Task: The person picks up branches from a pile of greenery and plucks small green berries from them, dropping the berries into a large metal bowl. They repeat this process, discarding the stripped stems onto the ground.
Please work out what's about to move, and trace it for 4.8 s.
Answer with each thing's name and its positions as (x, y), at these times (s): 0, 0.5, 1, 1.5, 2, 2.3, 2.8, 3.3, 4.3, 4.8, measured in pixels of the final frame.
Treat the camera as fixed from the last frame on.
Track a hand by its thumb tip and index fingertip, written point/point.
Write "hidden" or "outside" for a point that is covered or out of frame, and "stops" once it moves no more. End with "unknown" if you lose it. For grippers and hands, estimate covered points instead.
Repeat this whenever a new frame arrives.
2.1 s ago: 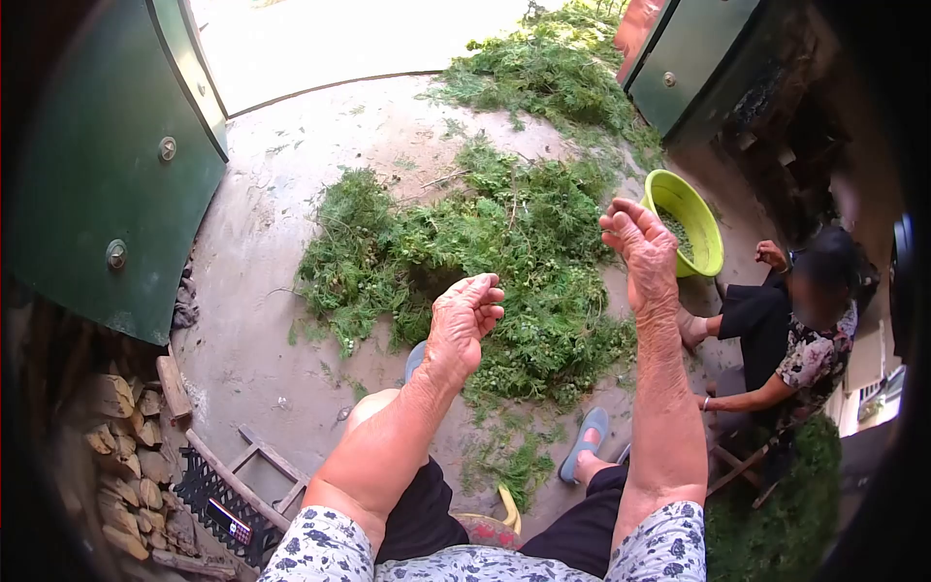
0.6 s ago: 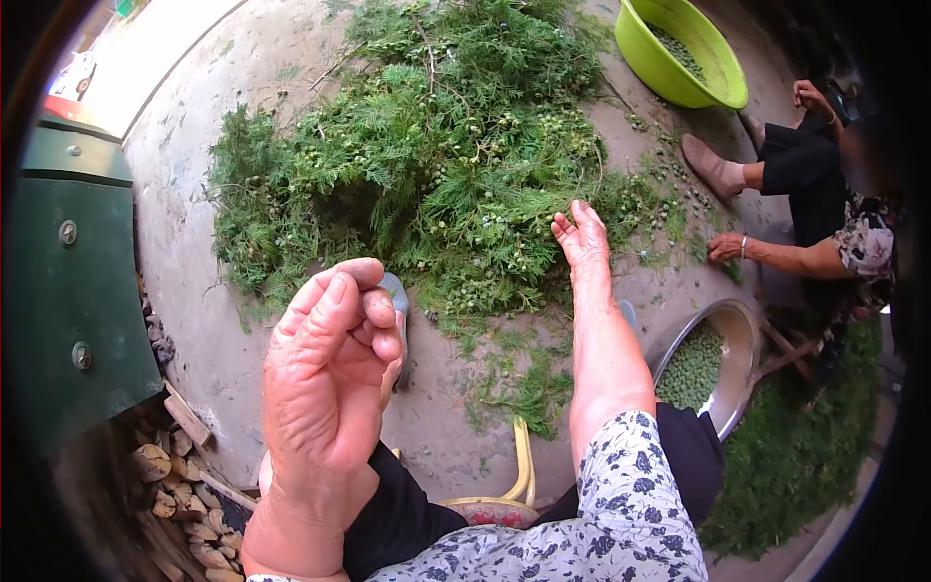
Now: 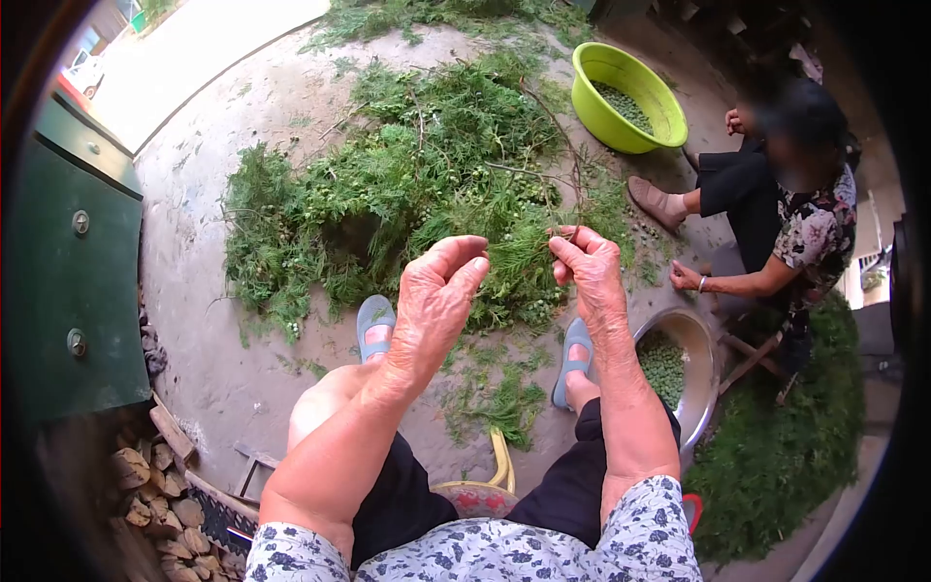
green cypress branch with berries: (524, 247) (573, 349) (610, 305) (612, 276) (604, 271) (605, 266) (613, 265) (611, 256) (631, 242) (604, 256)
left hand: (487, 264)/(485, 243) (545, 329)/(579, 267) (577, 294)/(573, 288) (579, 281)/(579, 274) (578, 273)/(576, 268) (588, 275)/(585, 272) (588, 278)/(584, 277) (577, 264)/(569, 284) (581, 278)/(562, 283) (560, 241)/(559, 250)
right hand: (556, 236)/(556, 231) (568, 320)/(567, 307) (649, 270)/(646, 259) (613, 267)/(613, 248) (607, 265)/(607, 259) (624, 273)/(621, 263) (614, 267)/(621, 268) (673, 235)/(670, 234) (599, 264)/(597, 263) (603, 259)/(606, 247)

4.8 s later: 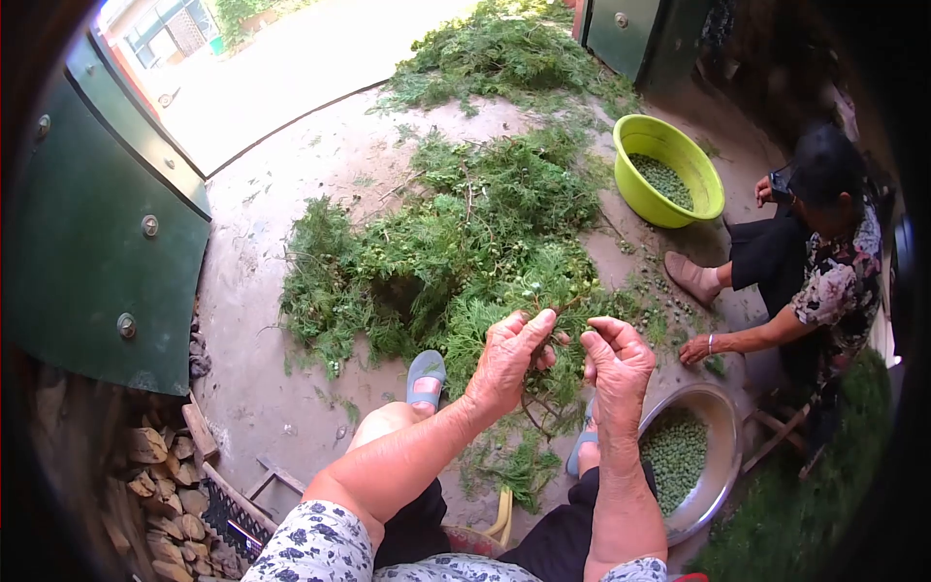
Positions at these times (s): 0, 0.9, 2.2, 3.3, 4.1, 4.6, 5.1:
green cypress branch with berries: (531, 327) (554, 336) (538, 333) (545, 330) (535, 332) (545, 334) (558, 347)
left hand: (549, 315)/(551, 323) (559, 327)/(554, 327) (584, 351)/(574, 352) (568, 341)/(565, 344) (570, 354)/(559, 364) (586, 357)/(579, 360) (585, 367)/(577, 355)
right hand: (588, 332)/(592, 322) (598, 331)/(592, 315) (588, 335)/(597, 321) (579, 337)/(581, 335) (566, 356)/(571, 338) (641, 315)/(633, 315) (596, 345)/(594, 332)

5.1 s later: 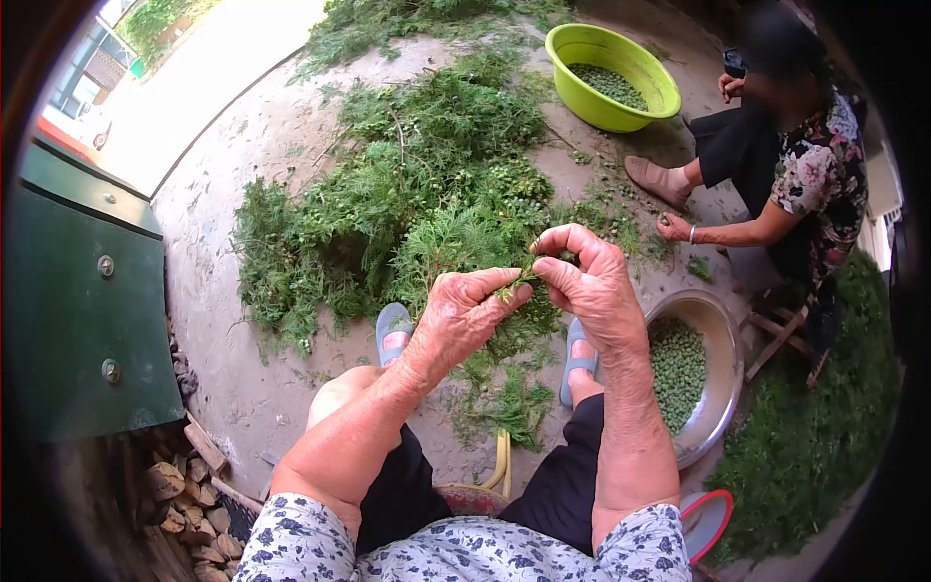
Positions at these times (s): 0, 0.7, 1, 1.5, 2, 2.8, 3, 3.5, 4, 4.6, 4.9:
green cypress branch with berries: (492, 276) (514, 293) (511, 291) (492, 290) (483, 403) (430, 555) (416, 540) (434, 506) (436, 513) (453, 520) (439, 513)
left hand: (530, 295)/(521, 281) (523, 293)/(525, 296) (524, 293)/(515, 309) (517, 283)/(506, 299) (486, 380)/(491, 379) (420, 538)/(427, 540) (388, 517)/(392, 517) (374, 478)/(396, 478) (401, 501)/(401, 494) (450, 514)/(452, 522) (453, 518)/(449, 506)
right hand: (536, 266)/(532, 251) (547, 263)/(532, 253) (540, 281)/(526, 261) (529, 288)/(524, 273) (512, 393)/(510, 365) (511, 552)/(501, 542) (616, 498)/(605, 491) (743, 447)/(729, 431) (732, 430)/(720, 427) (641, 464)/(632, 458) (477, 521)/(477, 509)

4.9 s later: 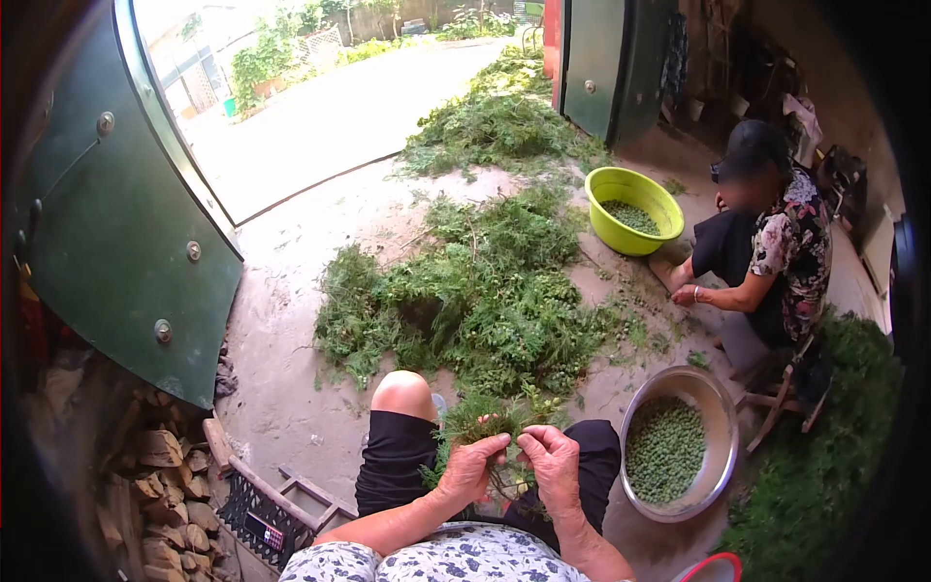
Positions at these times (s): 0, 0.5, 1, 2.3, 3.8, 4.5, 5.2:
green cypress branch with berries: (495, 434) (489, 438) (506, 444) (509, 441) (505, 450) stops
left hand: (505, 435)/(502, 428) (511, 446)/(508, 435) (526, 454)/(524, 445) (533, 445)/(531, 433) (513, 435)/(507, 428) (520, 452)/(514, 443) (515, 454)/(516, 443)
right hand: (522, 438)/(521, 436) (521, 441)/(519, 430) (576, 430)/(574, 425) (536, 427)/(544, 408) (657, 418)/(650, 413) (593, 427)/(584, 424) (540, 448)/(542, 441)

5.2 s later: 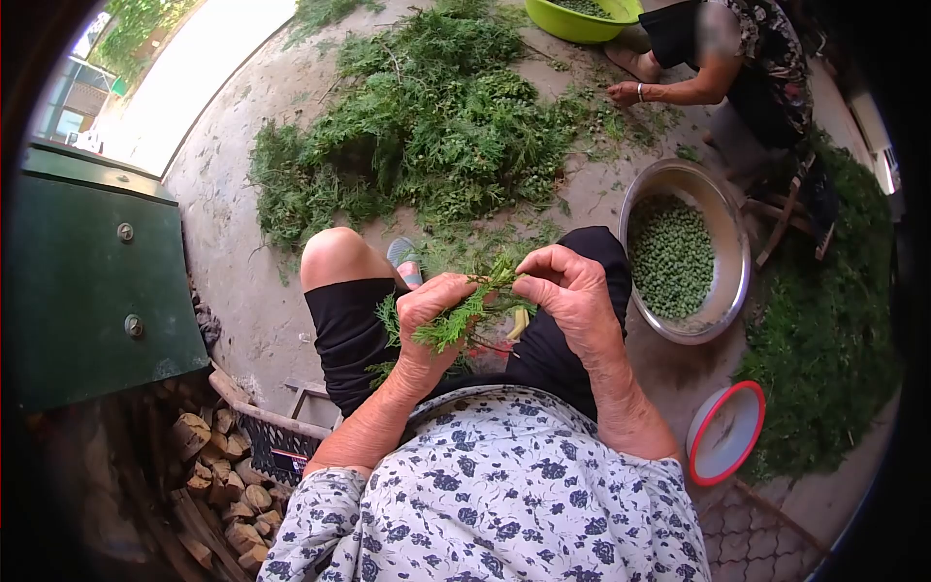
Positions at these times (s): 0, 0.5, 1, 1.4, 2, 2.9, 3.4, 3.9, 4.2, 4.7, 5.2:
green cypress branch with berries: (473, 308) (493, 321) (496, 323) (495, 324) (489, 321) (483, 322) (485, 325) (466, 310) (465, 313) (462, 300) (453, 291)
left hand: (486, 299)/(482, 285) (503, 327)/(508, 296) (498, 330)/(509, 298) (501, 328)/(511, 296) (487, 324)/(496, 292) (483, 323)/(489, 290) (494, 325)/(493, 291) (479, 300)/(472, 285) (485, 299)/(478, 289) (488, 289)/(485, 298) (452, 273)/(451, 270)
right hand: (516, 284)/(518, 273) (547, 254)/(542, 260) (553, 274)/(540, 265) (542, 264)/(532, 272) (577, 234)/(568, 237) (580, 238)/(572, 236) (517, 297)/(513, 279) (554, 260)/(546, 251) (515, 290)/(513, 270) (520, 286)/(523, 272) (538, 258)/(536, 265)

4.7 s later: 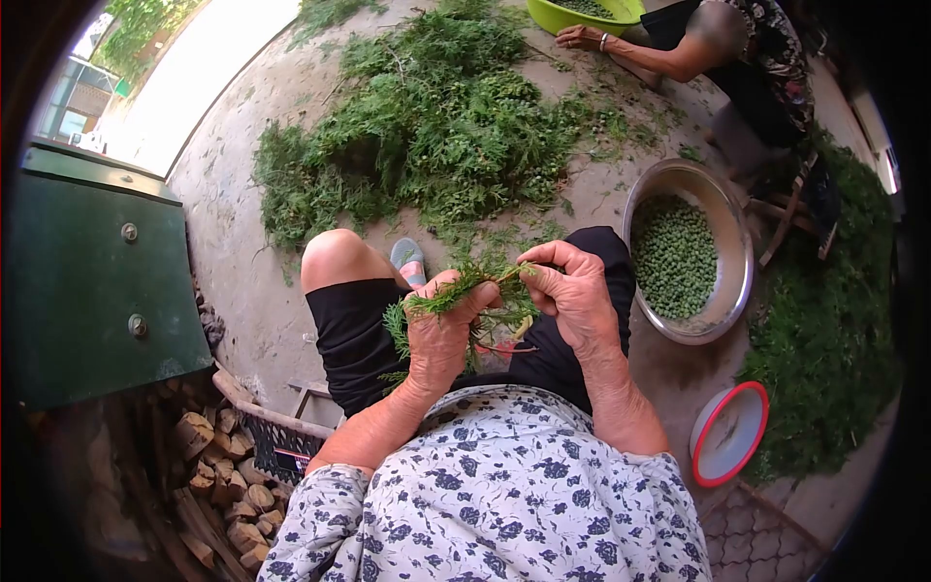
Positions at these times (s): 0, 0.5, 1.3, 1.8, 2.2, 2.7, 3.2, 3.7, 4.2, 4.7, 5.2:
green cypress branch with berries: (465, 298) (457, 289) (460, 293) (460, 293) (455, 294) (437, 299) (452, 294) (428, 298) (403, 286) (416, 295) (399, 267)
left hand: (492, 287)/(488, 296) (455, 270)/(455, 268) (488, 292)/(475, 290) (473, 283)/(464, 295) (475, 289)/(467, 296) (451, 287)/(457, 284) (465, 295)/(465, 297) (448, 293)/(452, 293) (374, 258)/(380, 298) (394, 264)/(401, 275) (370, 225)/(385, 263)
right hand: (523, 284)/(526, 270) (541, 256)/(539, 264) (510, 280)/(509, 272) (509, 278)/(508, 268) (502, 286)/(503, 282) (555, 241)/(549, 244) (499, 272)/(499, 264) (563, 234)/(562, 233) (734, 260)/(735, 251) (668, 229)/(660, 222) (694, 234)/(695, 225)

